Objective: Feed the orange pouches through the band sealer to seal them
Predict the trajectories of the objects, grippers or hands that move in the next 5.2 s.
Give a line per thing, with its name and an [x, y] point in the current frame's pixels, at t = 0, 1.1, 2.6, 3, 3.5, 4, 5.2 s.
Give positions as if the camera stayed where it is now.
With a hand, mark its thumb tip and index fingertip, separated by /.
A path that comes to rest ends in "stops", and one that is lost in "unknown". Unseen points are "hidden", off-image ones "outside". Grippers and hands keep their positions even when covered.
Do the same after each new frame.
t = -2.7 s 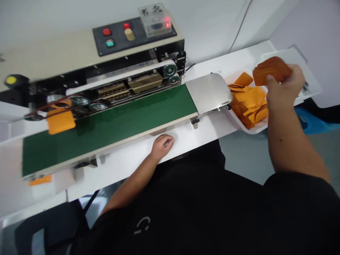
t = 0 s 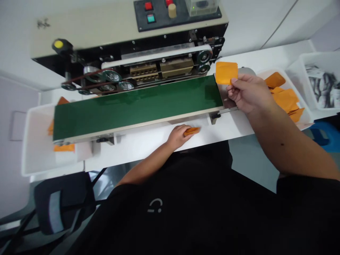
orange pouch: [226, 73] [75, 103] [75, 103] [75, 103] [75, 103] hidden hidden
orange pouch: hidden hidden [207, 70] [185, 75] stops
orange pouch: hidden hidden hidden hidden hidden [222, 108] [189, 74]
right hand: [230, 81]/[230, 81] [197, 137]/[195, 127] [216, 76]/[215, 76] [207, 99]/[209, 99] [194, 135]/[195, 129] [228, 112]/[227, 113] [209, 84]/[210, 84]

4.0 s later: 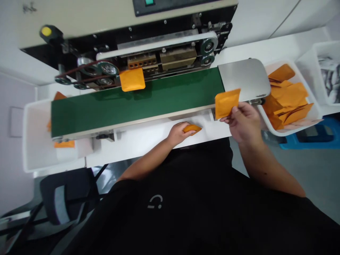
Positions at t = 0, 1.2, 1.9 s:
orange pouch: [227, 103] [191, 66] [191, 66]
left hand: [195, 131]/[192, 128] [192, 130]/[191, 129] [192, 132]/[191, 121]
right hand: [233, 108]/[231, 109] [213, 77]/[214, 77] [200, 133]/[200, 133]

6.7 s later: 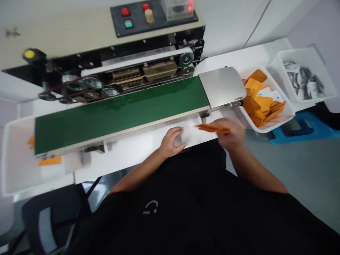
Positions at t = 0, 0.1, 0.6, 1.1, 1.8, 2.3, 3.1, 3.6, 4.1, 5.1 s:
stack of orange pouches: hidden [187, 140] [182, 131] [180, 134] [181, 135] [181, 133] [179, 133] stops
orange pouch: hidden hidden hidden hidden hidden hidden [188, 125] [207, 106] [209, 72] [165, 81]
left hand: [186, 144]/[183, 132] [186, 146]/[181, 132] [177, 136]/[177, 132] [178, 138]/[177, 132] [181, 138]/[181, 131] [182, 138]/[179, 128] [180, 137]/[180, 130] [180, 138]/[180, 132] [179, 138]/[180, 132] [178, 137]/[176, 128]

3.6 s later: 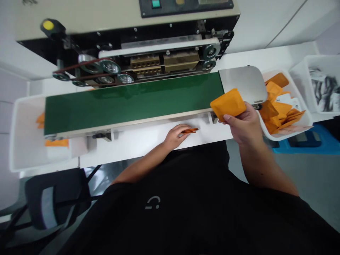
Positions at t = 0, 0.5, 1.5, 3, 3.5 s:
orange pouch: [228, 105] [234, 68] [184, 73] stops
orange pouch: hidden hidden hidden [228, 70] [206, 68]
right hand: [223, 115]/[231, 108] [230, 71]/[231, 77] [206, 120]/[205, 120] [233, 81]/[233, 80] [217, 70]/[213, 73]

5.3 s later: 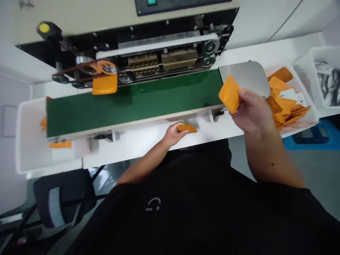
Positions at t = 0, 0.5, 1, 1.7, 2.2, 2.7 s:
orange pouch: [231, 94] [227, 64] [201, 67] stops
orange pouch: hidden hidden hidden [196, 126] [223, 69] [206, 64]
right hand: [237, 92]/[238, 97] [235, 75]/[234, 73] unknown

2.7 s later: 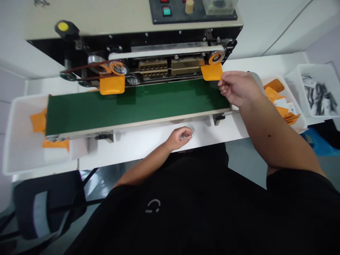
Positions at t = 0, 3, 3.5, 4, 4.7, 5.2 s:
orange pouch: [211, 72] [62, 96] hidden hidden hidden hidden
stack of orange pouches: hidden [287, 77] [294, 87] [303, 100] [198, 133] [195, 131]
left hand: [192, 137]/[192, 135] [192, 136]/[191, 134] [192, 136]/[191, 134] [194, 138]/[193, 132] [192, 138]/[196, 128] [195, 136]/[195, 128]
right hand: [219, 76]/[222, 77] [277, 82]/[285, 80] unknown

